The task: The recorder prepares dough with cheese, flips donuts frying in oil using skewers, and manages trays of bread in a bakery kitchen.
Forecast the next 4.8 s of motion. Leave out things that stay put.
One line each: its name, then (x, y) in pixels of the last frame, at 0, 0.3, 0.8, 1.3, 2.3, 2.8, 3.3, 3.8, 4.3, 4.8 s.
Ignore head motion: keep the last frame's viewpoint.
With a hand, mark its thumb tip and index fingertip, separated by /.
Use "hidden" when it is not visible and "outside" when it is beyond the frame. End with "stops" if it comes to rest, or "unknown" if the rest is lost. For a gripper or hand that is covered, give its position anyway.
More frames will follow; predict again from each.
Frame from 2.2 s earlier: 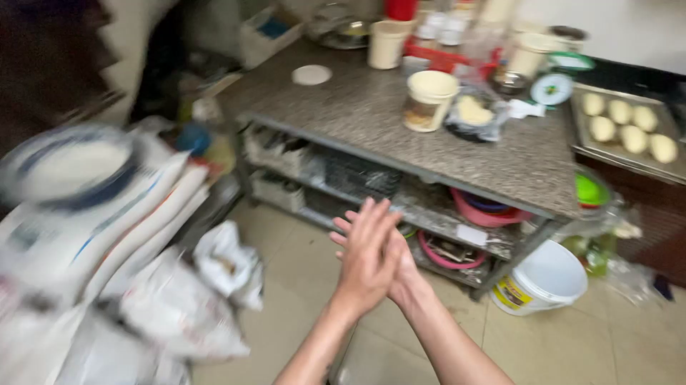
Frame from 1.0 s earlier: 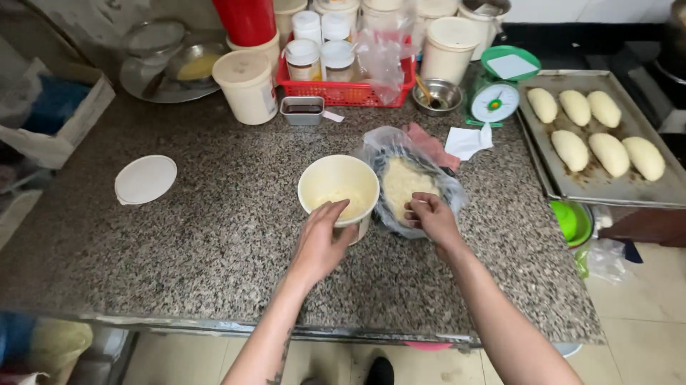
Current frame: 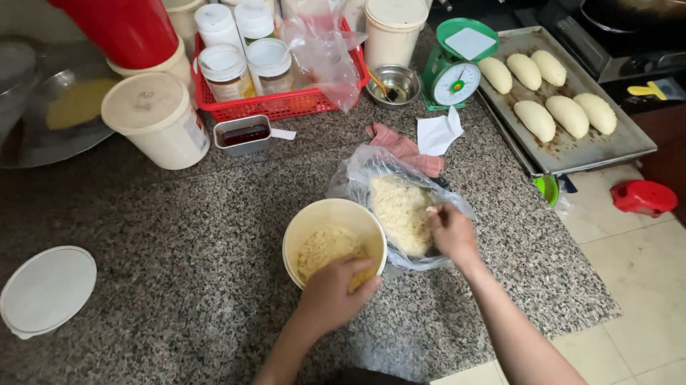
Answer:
clump of shredded cheese: (432, 211) (411, 204) (344, 222) (346, 222) (345, 220) (342, 218) (343, 221) (351, 217) (352, 224) (363, 214)
left hand: (377, 282)/(373, 264) (351, 225)/(350, 215) (341, 225)/(339, 219) (330, 222)/(333, 220) (342, 225)/(339, 225) (339, 226)/(337, 227) (340, 226)/(338, 228) (329, 221)/(330, 224) (338, 227)/(337, 229) (319, 219)/(324, 223)
right hand: (435, 216)/(435, 209) (416, 200)/(414, 196) (349, 224)/(346, 216) (354, 211)/(344, 213) (346, 218)/(343, 219) (344, 222)/(341, 223) (347, 224)/(342, 224) (348, 220)/(345, 220) (344, 229)/(344, 225) (360, 213)/(355, 213)

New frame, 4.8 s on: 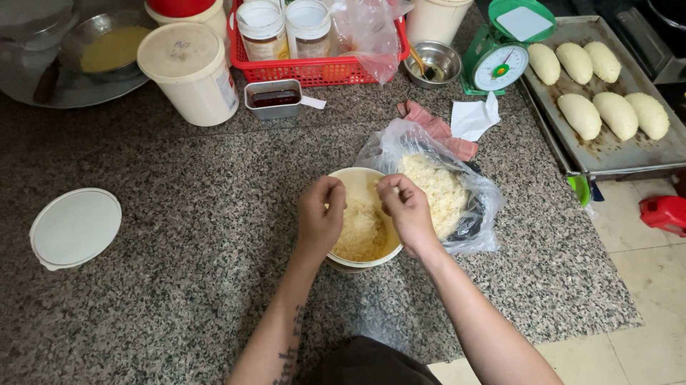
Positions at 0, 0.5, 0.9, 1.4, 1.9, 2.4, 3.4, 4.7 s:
clump of shredded cheese: (386, 189) (370, 197) stops
left hand: (340, 188)/(344, 192) (367, 201)/(369, 195) (347, 190)/(349, 193) (355, 193)/(355, 196) (348, 187)/(351, 191) (356, 193)/(354, 192) (358, 193)/(352, 189) (366, 201)/(361, 198)
right hand: (383, 187)/(378, 187) (376, 203)/(367, 170) (376, 195)/(371, 170) (377, 195)/(373, 171) (377, 189)/(369, 180) (370, 191)/(366, 195) (367, 198)/(365, 195) (376, 191)/(375, 166)

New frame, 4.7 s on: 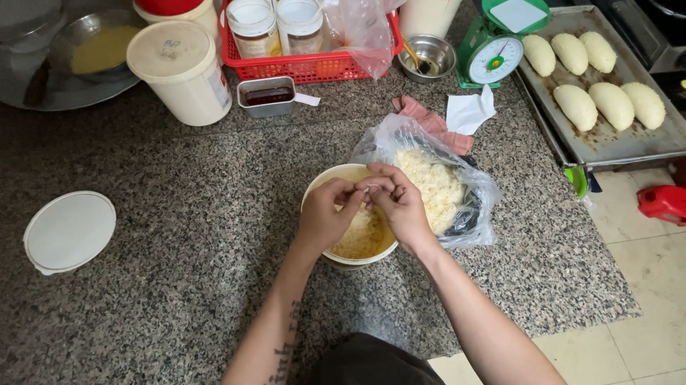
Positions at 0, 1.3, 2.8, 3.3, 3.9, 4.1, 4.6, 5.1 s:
left hand: (363, 198)/(357, 195) (352, 193)/(351, 193) (357, 196)/(356, 197) (340, 186)/(341, 188) (348, 188)/(348, 191) (350, 189)/(348, 193) (350, 190)/(350, 190) (357, 193)/(354, 193)
right hand: (373, 188)/(371, 162) (363, 191)/(359, 192) (363, 196)/(361, 191) (369, 193)/(364, 195) (362, 195)/(360, 193) (389, 172)/(369, 167) (370, 198)/(362, 176) (363, 195)/(364, 175)

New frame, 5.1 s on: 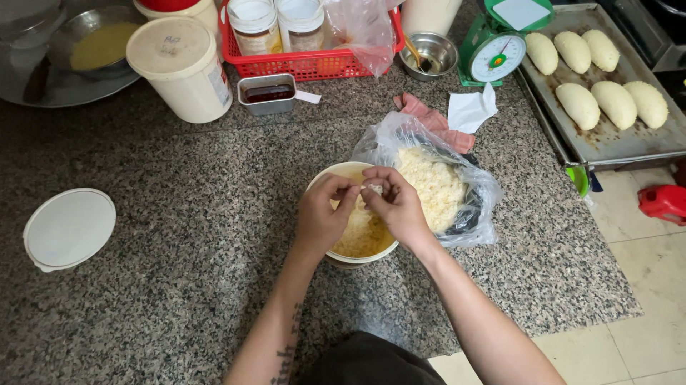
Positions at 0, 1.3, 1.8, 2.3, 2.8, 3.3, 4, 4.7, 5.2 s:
left hand: (359, 191)/(356, 190) (359, 189)/(356, 188) (354, 195)/(354, 197) (357, 189)/(353, 193) (340, 185)/(344, 190) (341, 186)/(343, 190) (364, 198)/(362, 188) (345, 184)/(348, 184) (343, 183)/(345, 183)
right hand: (365, 192)/(366, 172) (368, 188)/(366, 187) (360, 194)/(360, 192) (366, 189)/(362, 189) (367, 187)/(362, 190) (371, 188)/(365, 192) (377, 174)/(365, 158) (370, 187)/(363, 172) (371, 187)/(364, 168)

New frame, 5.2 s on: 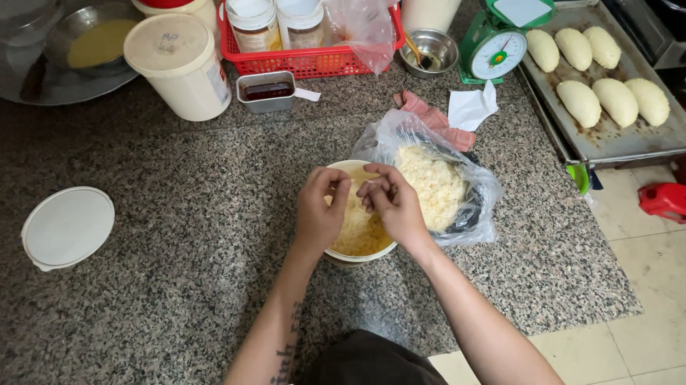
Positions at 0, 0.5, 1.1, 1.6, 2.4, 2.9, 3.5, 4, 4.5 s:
left hand: (345, 182)/(347, 182) (345, 182)/(347, 184) (348, 182)/(347, 184) (354, 187)/(356, 187) (352, 185)/(354, 188) (348, 180)/(346, 185) (354, 183)/(353, 188) (360, 185)/(356, 186) (343, 175)/(348, 188)
right hand: (373, 186)/(366, 167) (370, 192)/(361, 165) (373, 187)/(366, 167) (369, 189)/(363, 168) (369, 185)/(364, 173) (369, 181)/(363, 184) (365, 188)/(362, 189) (367, 184)/(363, 186) (375, 178)/(369, 180)

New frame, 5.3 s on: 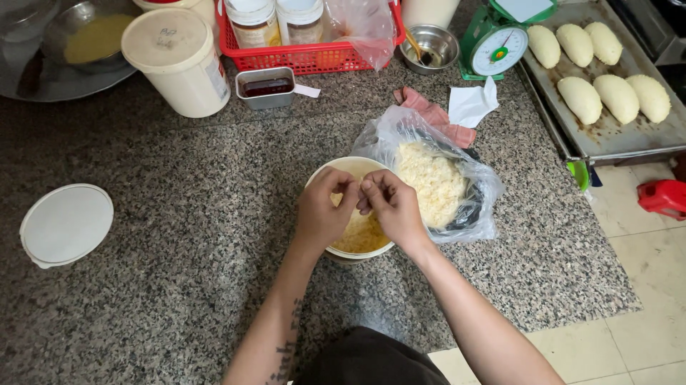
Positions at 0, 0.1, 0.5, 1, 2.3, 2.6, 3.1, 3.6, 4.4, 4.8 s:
clump of shredded cheese: hidden hidden hidden hidden (450, 187) (441, 203) (446, 172) (370, 183) (372, 180) (367, 186)
left hand: (355, 186)/(353, 190) (344, 180)/(345, 184) (345, 180)/(345, 185) (348, 183)/(350, 182) (366, 195)/(362, 193) (366, 196)/(361, 193) (366, 195)/(361, 189) (352, 184)/(353, 186) (334, 174)/(340, 178) (354, 185)/(352, 185)
right hand: (366, 181)/(362, 187) (371, 179)/(364, 184) (360, 188)/(366, 180) (432, 158)/(423, 151) (451, 191)/(450, 180) (432, 212)/(433, 199) (453, 174)/(450, 167) (372, 182)/(370, 174) (374, 178)/(369, 173) (366, 185)/(363, 178)

